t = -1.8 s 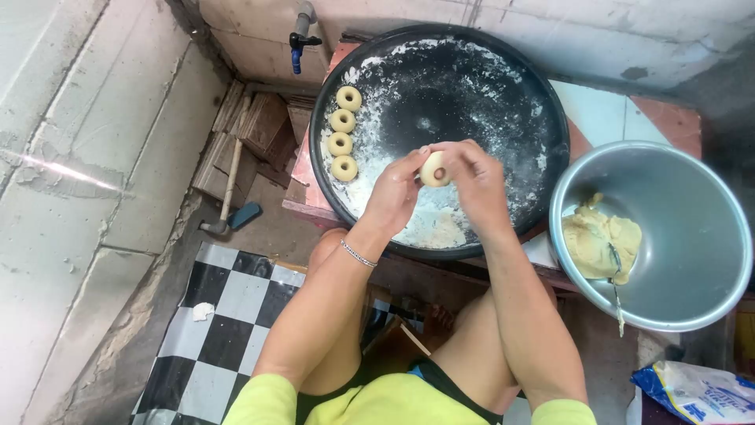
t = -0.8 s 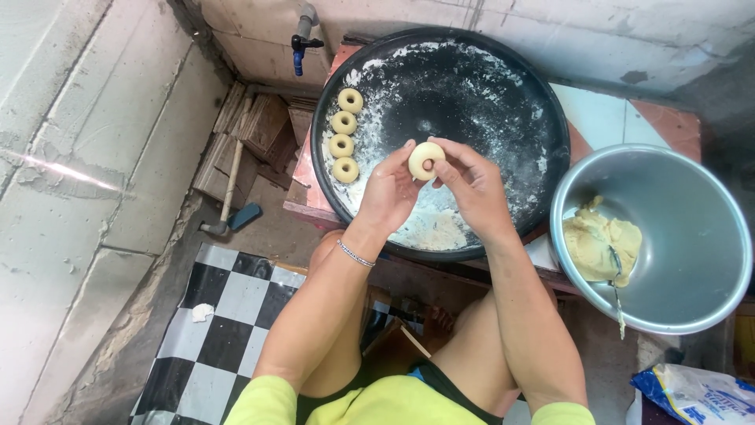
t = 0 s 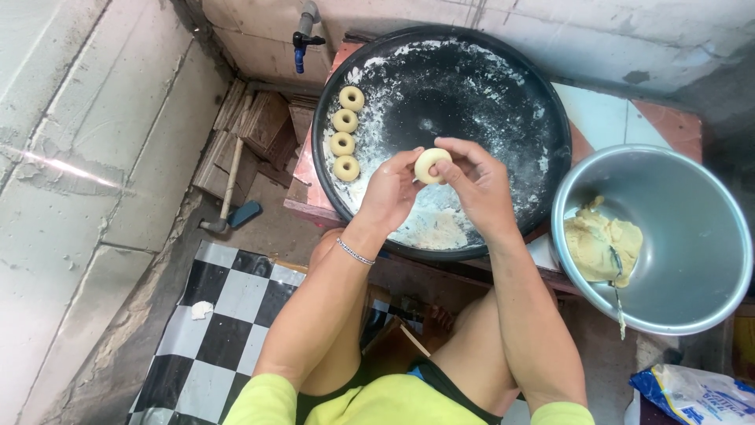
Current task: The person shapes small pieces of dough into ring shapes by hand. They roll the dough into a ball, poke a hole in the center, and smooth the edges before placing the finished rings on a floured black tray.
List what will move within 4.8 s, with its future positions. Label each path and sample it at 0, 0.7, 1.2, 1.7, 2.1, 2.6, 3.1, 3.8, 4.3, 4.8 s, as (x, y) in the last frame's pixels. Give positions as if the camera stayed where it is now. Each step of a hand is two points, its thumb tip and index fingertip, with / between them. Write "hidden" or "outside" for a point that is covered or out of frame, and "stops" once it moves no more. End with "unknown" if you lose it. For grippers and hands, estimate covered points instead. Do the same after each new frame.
left hand: (414, 148)/(429, 157) (423, 142)/(432, 165) (425, 143)/(435, 168) (415, 139)/(430, 149) (409, 133)/(436, 148) (419, 137)/(441, 150) (413, 135)/(432, 151) (412, 136)/(430, 153) (415, 138)/(432, 156) (419, 137)/(434, 157)

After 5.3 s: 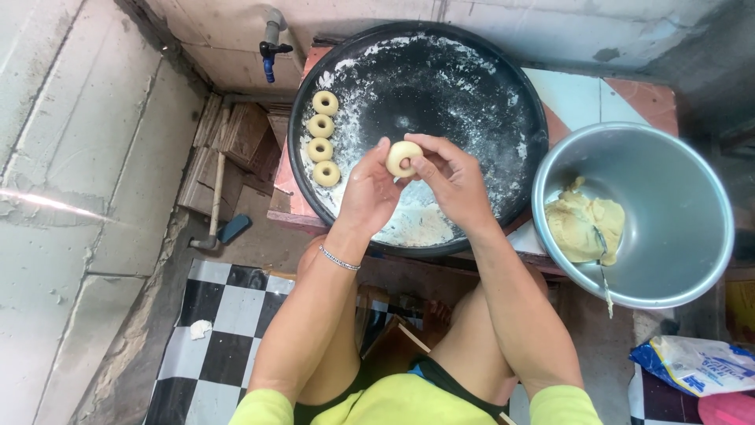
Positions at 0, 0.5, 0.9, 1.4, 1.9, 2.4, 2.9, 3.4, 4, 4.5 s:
pale dough ring: (405, 159) (395, 182) (389, 175) (392, 182) (396, 182) (382, 169) (380, 171) (407, 178) (383, 170) (379, 170)
left hand: (382, 136)/(405, 151) (358, 130)/(417, 135) (334, 134)/(413, 122) (341, 134)/(421, 127) (368, 132)/(422, 144) (334, 130)/(398, 124) (333, 129)/(400, 124) (371, 136)/(431, 139) (344, 128)/(403, 123) (344, 126)/(400, 121)
right hand: (413, 159)/(408, 136) (401, 174)/(396, 151) (378, 195)/(391, 180) (380, 200)/(392, 190) (392, 199)/(399, 189) (413, 212)/(412, 206) (398, 256)/(405, 237) (397, 209)/(394, 170) (394, 208)/(390, 170) (384, 194)/(384, 151)

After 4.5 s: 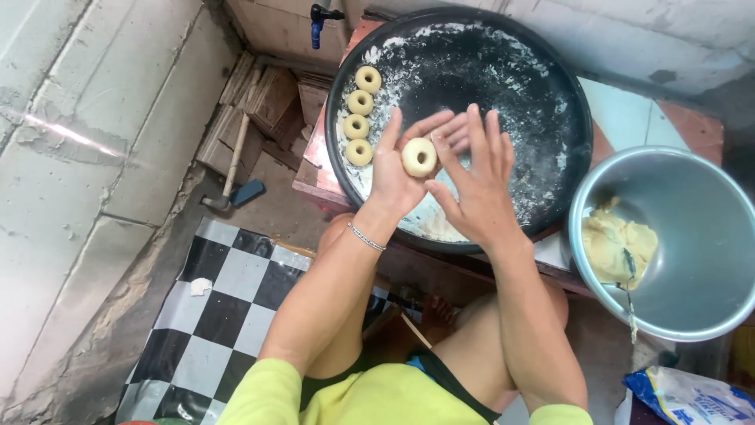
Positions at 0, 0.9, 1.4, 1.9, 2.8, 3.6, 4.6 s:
pale dough ring: (420, 157) (421, 160) (426, 164) (431, 170) (421, 160) (407, 148) (408, 149)
left hand: (392, 106)/(451, 110) (395, 110)/(453, 114) (395, 114)/(458, 121) (396, 116)/(465, 131) (378, 113)/(449, 111) (349, 109)/(432, 95) (351, 107)/(435, 96)
right hand: (422, 182)/(429, 138) (424, 193)/(425, 148) (410, 202)/(414, 152) (419, 197)/(418, 158) (413, 192)/(430, 138) (403, 213)/(399, 169) (410, 203)/(413, 157)

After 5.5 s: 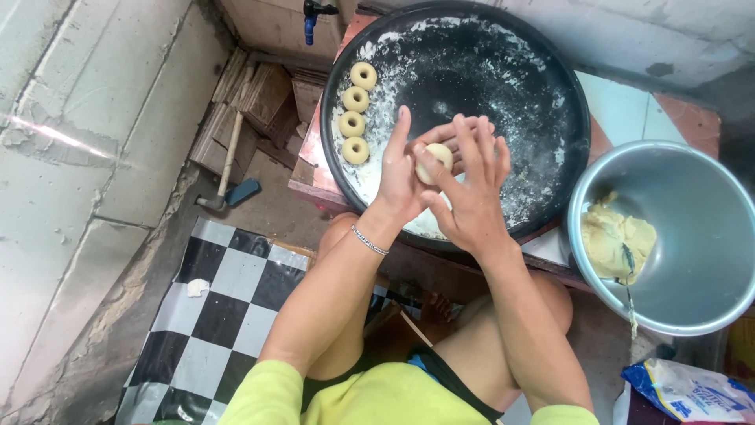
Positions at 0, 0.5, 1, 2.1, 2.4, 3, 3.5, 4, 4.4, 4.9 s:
pale dough ring: (433, 163) (420, 156) (431, 165) (442, 179) (441, 178) (416, 158) (418, 160) (428, 167) (430, 172) (434, 169)
left hand: (397, 108)/(475, 119) (376, 104)/(455, 105) (390, 112)/(469, 118) (411, 119)/(487, 136) (405, 117)/(483, 135) (357, 115)/(442, 101) (358, 113)/(451, 98) (379, 114)/(461, 108) (377, 115)/(466, 111) (379, 115)/(470, 111)
right hand: (420, 199)/(413, 153) (409, 213)/(405, 168) (420, 201)/(421, 155) (434, 188)/(432, 160) (431, 188)/(433, 159) (410, 216)/(407, 188) (432, 190)/(432, 139) (444, 174)/(436, 141) (440, 181)/(434, 148) (421, 186)/(439, 172)

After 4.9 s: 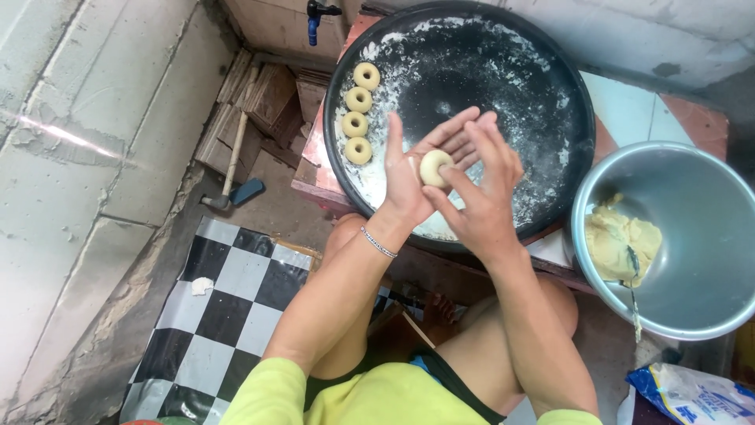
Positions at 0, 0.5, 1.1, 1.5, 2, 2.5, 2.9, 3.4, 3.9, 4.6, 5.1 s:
left hand: (381, 114)/(473, 110) (394, 113)/(480, 118) (399, 116)/(477, 123) (396, 112)/(474, 118) (403, 114)/(482, 123) (399, 118)/(482, 123) (399, 113)/(487, 122) (402, 116)/(484, 128) (392, 116)/(482, 123) (392, 114)/(484, 122) (391, 113)/(487, 117)
right hand: (422, 186)/(441, 172) (428, 191)/(443, 179) (436, 187)/(449, 175) (429, 191)/(441, 180) (431, 198)/(441, 184) (434, 190)/(448, 180) (433, 192)/(444, 186) (437, 194)/(450, 182) (430, 198)/(447, 188) (424, 199)/(440, 185) (434, 205)/(441, 186)

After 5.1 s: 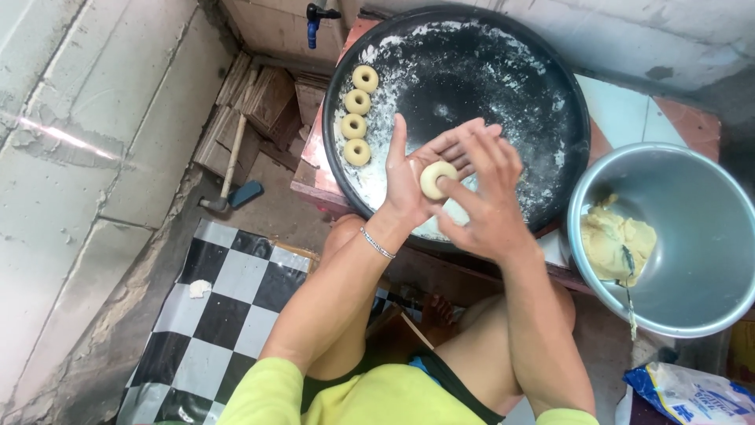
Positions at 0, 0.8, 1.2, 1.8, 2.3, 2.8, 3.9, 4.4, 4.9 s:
right hand: (431, 206)/(438, 188) (430, 198)/(439, 186) (424, 205)/(437, 192) (434, 197)/(443, 187) (420, 202)/(439, 185) (433, 201)/(442, 189) (435, 197)/(446, 188) (430, 195)/(448, 185) (444, 189)/(453, 181)

